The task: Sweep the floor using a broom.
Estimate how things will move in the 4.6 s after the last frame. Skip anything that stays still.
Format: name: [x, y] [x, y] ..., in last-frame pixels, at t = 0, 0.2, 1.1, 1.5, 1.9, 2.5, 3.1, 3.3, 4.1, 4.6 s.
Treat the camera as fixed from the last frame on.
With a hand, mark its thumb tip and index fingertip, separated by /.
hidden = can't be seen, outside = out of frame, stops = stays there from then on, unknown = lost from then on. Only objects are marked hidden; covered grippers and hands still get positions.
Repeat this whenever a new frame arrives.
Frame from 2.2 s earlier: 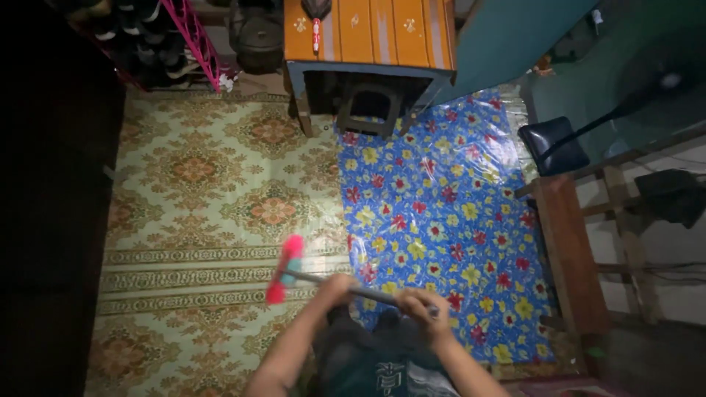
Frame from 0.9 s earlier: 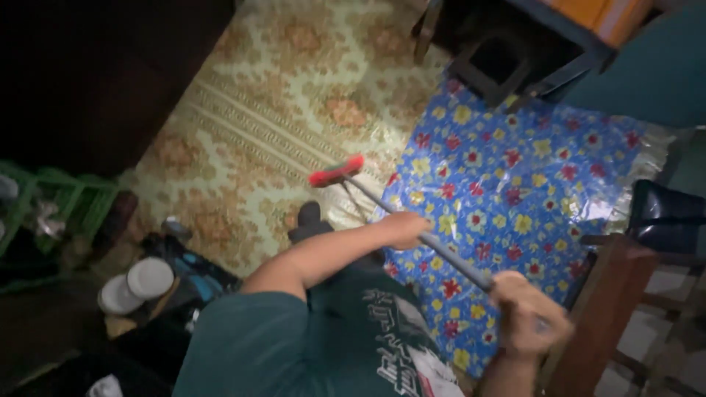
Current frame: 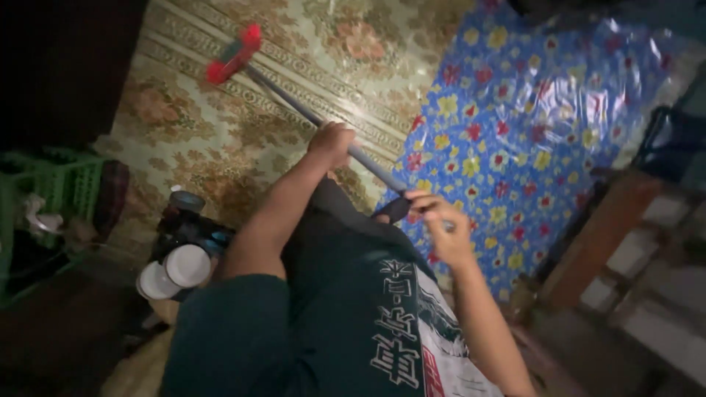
red broom with grey handle: [309, 116] [355, 142] [340, 97] [486, 123] [401, 72] [497, 60] outside outside outside outside
left hand: [356, 155]/[354, 150] [402, 194]/[409, 187] [377, 159]/[378, 156] [488, 182]/[469, 180] [403, 130]/[403, 127] [498, 140]/[484, 140] [347, 20]/[355, 21] [423, 44]/[418, 47] [380, 3]/outside [521, 40]/[507, 45]
right hand: [429, 218]/[423, 225] [520, 284]/[506, 291] [483, 215]/[476, 231] [565, 229]/[571, 244] [519, 170]/[512, 185] [593, 120]/[597, 156] outside/[431, 19] outside outside outside

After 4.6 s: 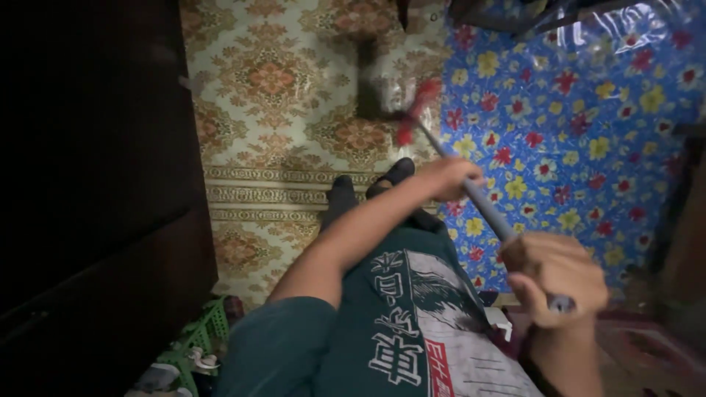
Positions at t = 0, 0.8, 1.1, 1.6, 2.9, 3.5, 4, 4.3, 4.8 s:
red broom with grey handle: [438, 148] [465, 121] [397, 85] [280, 20] [286, 82] [316, 302] [250, 175] [218, 127] [183, 292]
left hand: [480, 183]/[470, 186] [505, 168]/[499, 168] [435, 136]/[441, 134] [353, 88]/[363, 80] [322, 125]/[328, 120] [311, 287]/[316, 290] [266, 192]/[273, 194] [251, 160]/[257, 159] [214, 268]/[219, 273]
right hand: [512, 262]/[530, 283] [615, 260]/[607, 280] [493, 169]/[488, 192] [386, 79]/[386, 109] [366, 203]/[356, 203] outside [187, 278]/[193, 282] [175, 259]/[168, 264] [67, 345]/[73, 353]

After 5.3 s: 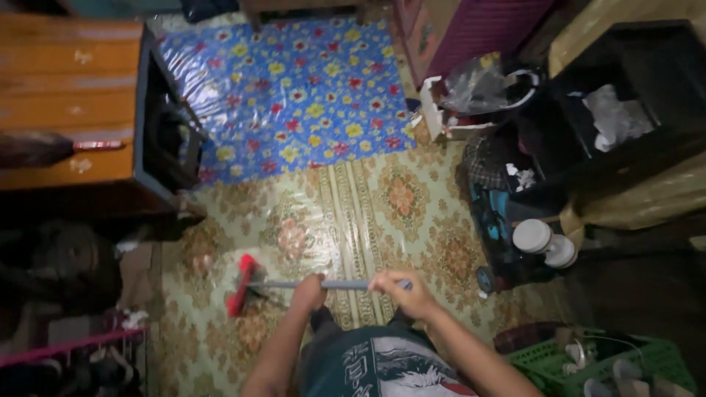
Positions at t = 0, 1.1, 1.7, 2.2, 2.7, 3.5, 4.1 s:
red broom with grey handle: [287, 285] [259, 288] [388, 261] [454, 257] [447, 256] [468, 206] [328, 206]
left hand: [328, 288]/[327, 282] [311, 301]/[312, 296] [419, 295]/[414, 294] [492, 294]/[489, 291] [472, 285]/[474, 278] [503, 235]/[493, 239] [376, 240]/[374, 236]
right hand: [384, 281]/[380, 292] [370, 299]/[372, 306] [485, 310]/[494, 325] [685, 312]/[655, 324] [605, 287]/[596, 294] [547, 237]/[552, 248] [461, 195]/[459, 213]

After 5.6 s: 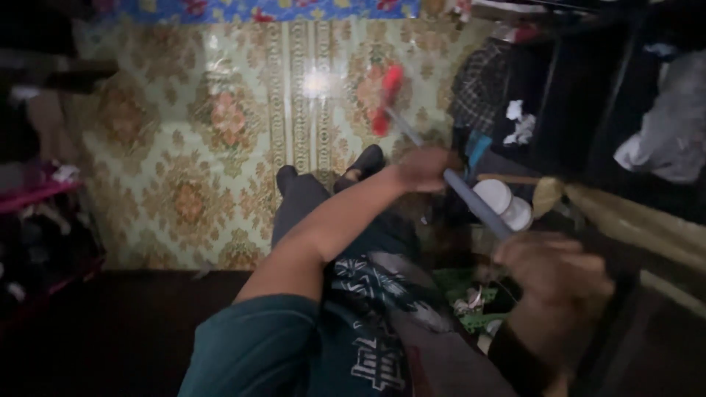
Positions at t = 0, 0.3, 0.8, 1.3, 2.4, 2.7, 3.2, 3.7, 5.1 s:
red broom with grey handle: [413, 136] [303, 120] [376, 110] [154, 88] [204, 33] [329, 18] outside outside outside
left hand: [444, 183]/[448, 177] [355, 145]/[355, 141] [427, 157]/[434, 149] [240, 122]/[240, 119] [282, 94]/[290, 92] [384, 95]/[394, 91] [398, 64]/[399, 60] [411, 54]/[416, 52] outside
right hand: [546, 273]/[527, 273] [458, 189]/[451, 196] [509, 229]/[491, 226] [238, 131]/[249, 150] [325, 70]/[329, 107] [529, 87]/[505, 122] outside/[507, 10] [574, 46]/[560, 48] outside

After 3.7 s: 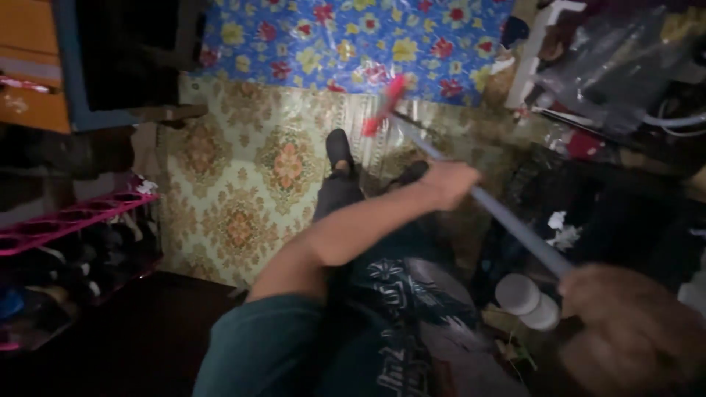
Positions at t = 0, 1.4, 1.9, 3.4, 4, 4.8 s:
red broom with grey handle: [429, 149] [425, 79] [391, 29] outside outside outside
left hand: [468, 192]/[473, 190] [470, 170]/[486, 156] [429, 111]/[435, 103] [397, 59]/[402, 55] [321, 44]/[328, 37] outside
right hand: [603, 319]/[593, 311] [381, 275]/[400, 280] [526, 65]/[513, 87] outside/[339, 12] outside/[348, 10] outside

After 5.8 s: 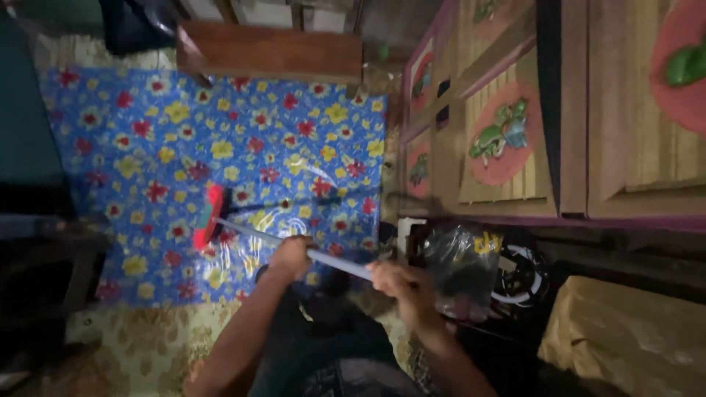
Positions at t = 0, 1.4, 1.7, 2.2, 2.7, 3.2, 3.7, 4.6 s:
red broom with grey handle: [266, 237] [230, 136] [182, 133] [190, 99] [176, 70] [188, 108] [106, 41] outside
left hand: [311, 252]/[321, 242] [310, 174]/[311, 173] [281, 163]/[279, 157] [279, 119]/[280, 105] [261, 78]/[258, 68] [254, 103]/[253, 98] [203, 38]/[199, 46] [101, 89]/[104, 99]
right hand: [392, 276]/[386, 286] [229, 161]/[249, 173] [182, 124]/[215, 142] [178, 48]/[202, 45] outside outside outside outside

